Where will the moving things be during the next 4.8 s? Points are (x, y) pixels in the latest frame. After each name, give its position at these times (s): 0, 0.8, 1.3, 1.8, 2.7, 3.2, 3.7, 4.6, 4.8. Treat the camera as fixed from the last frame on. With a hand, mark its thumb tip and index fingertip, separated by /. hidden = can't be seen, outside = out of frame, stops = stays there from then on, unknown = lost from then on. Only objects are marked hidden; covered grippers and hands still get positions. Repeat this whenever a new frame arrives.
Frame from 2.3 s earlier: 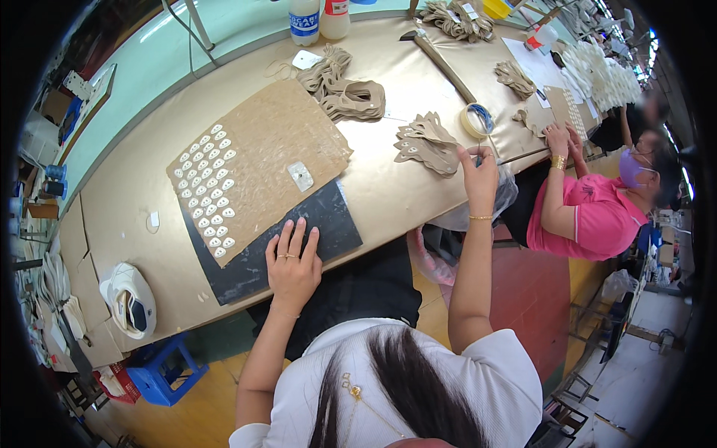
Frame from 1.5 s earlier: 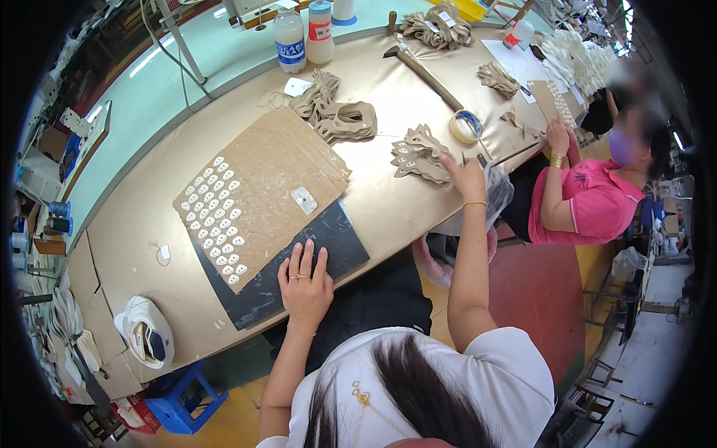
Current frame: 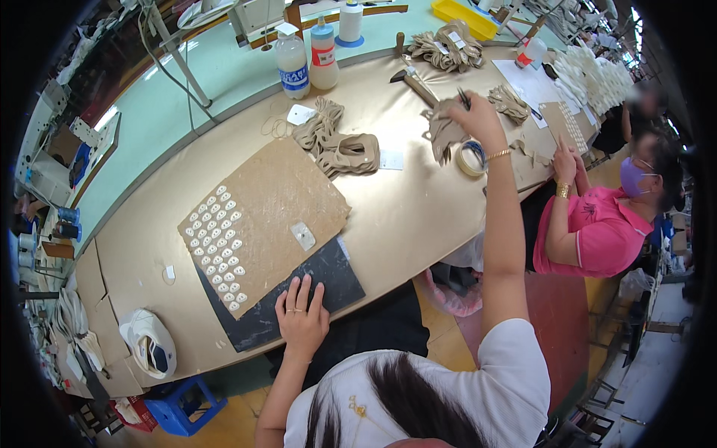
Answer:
stack of tan cut pieces with white tabs: (445, 127) (458, 110) stops
thread snips: (464, 100) (425, 132) (404, 150) (403, 153) (439, 137) hidden hidden hidden (424, 129)
small white paper tag: hidden (439, 130) (439, 130) (439, 130) (439, 130) (439, 130) (439, 130) (439, 124) (449, 119)
white paper slip: (391, 159) (391, 159) (393, 159) (390, 161) (420, 134) (484, 134) hidden hidden hidden
right hand: (446, 107)/(456, 104) (475, 112)/(486, 116) (392, 169)/(399, 156) (396, 158)/(401, 156) (430, 130)/(429, 131) (492, 133)/(493, 134) (490, 122)/(491, 125) (436, 131)/(444, 130) (432, 130)/(433, 131)

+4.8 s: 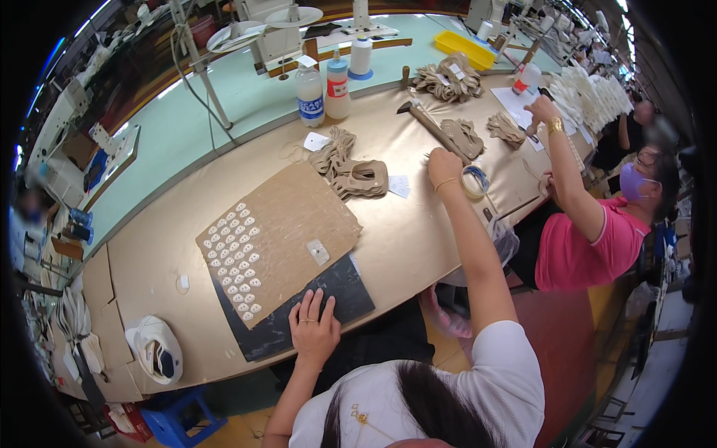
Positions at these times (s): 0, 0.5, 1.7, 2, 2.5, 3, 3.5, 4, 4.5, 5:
stack of tan U-shaped pieces: (361, 178) (361, 178) (361, 178) (361, 178) (362, 179) (365, 176) (391, 154) (446, 202) (364, 178) (367, 177)
thread snips: (428, 158) hidden (424, 195) (414, 218) (406, 233) (406, 233) (406, 233) (401, 230) (400, 264) (393, 271)
cardboard sheet with white tabs: (279, 241) (279, 241) (279, 241) (279, 241) (279, 241) (278, 242) (269, 249) (262, 247) stops
small white paper tag: (451, 148) (471, 136) hidden hidden (495, 147) stops
left hand: (330, 316)/(331, 299) (327, 319)/(328, 302) (306, 316)/(294, 299) (245, 318)/(231, 302) (328, 316)/(325, 300) (339, 312)/(329, 289) (313, 321)/(284, 299) (415, 262)/(415, 239) (418, 294)/(417, 271) (419, 293)/(415, 275)
right hand: (436, 158)/(437, 159) (477, 142)/(478, 136) (413, 193)/(417, 185) (403, 227)/(412, 205) (379, 166)/(395, 167) (366, 171)/(383, 167) (398, 157)/(416, 145) (443, 197)/(451, 178) (373, 172)/(380, 156) (371, 168)/(377, 152)

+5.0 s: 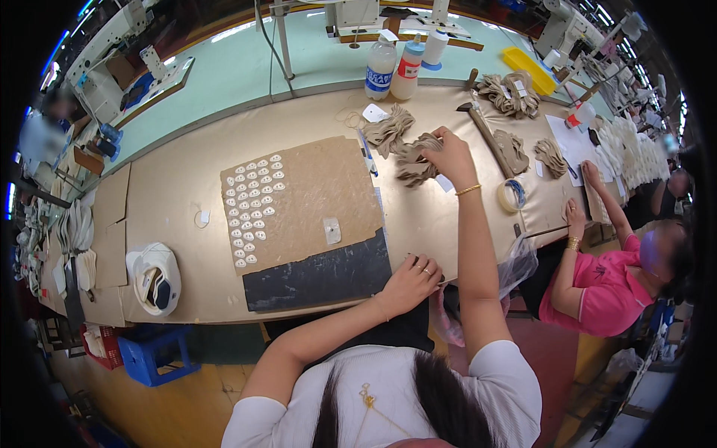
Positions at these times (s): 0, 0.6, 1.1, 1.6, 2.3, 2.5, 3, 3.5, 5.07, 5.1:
stack of tan U-shaped pieces: (418, 160) (423, 205) (414, 207) stops
thread snips: (414, 259) (419, 272) (423, 285) (379, 245) (294, 208) (292, 216) (287, 233) hidden (434, 150) (446, 156)
small white oval tab: hidden hidden (247, 263) (247, 263) (247, 263) (251, 261) (260, 258) hidden (353, 266) (354, 266)
left hand: (435, 286)/(437, 268) (434, 291)/(435, 280) (427, 301)/(434, 286) (341, 287)/(313, 256) (335, 282)/(310, 261) (336, 277)/(309, 258) (334, 272)/(307, 251) (334, 273)/(307, 252) (360, 286)/(350, 266) (359, 286)/(349, 266)
right hand: (423, 152)/(432, 140) (436, 191)/(441, 183) (418, 250)/(408, 271) (368, 237)/(369, 241) (277, 245)/(276, 244) (275, 249)/(276, 247) (283, 240)/(281, 236) (274, 246)/(280, 244) (398, 158)/(403, 145) (410, 165)/(416, 156)

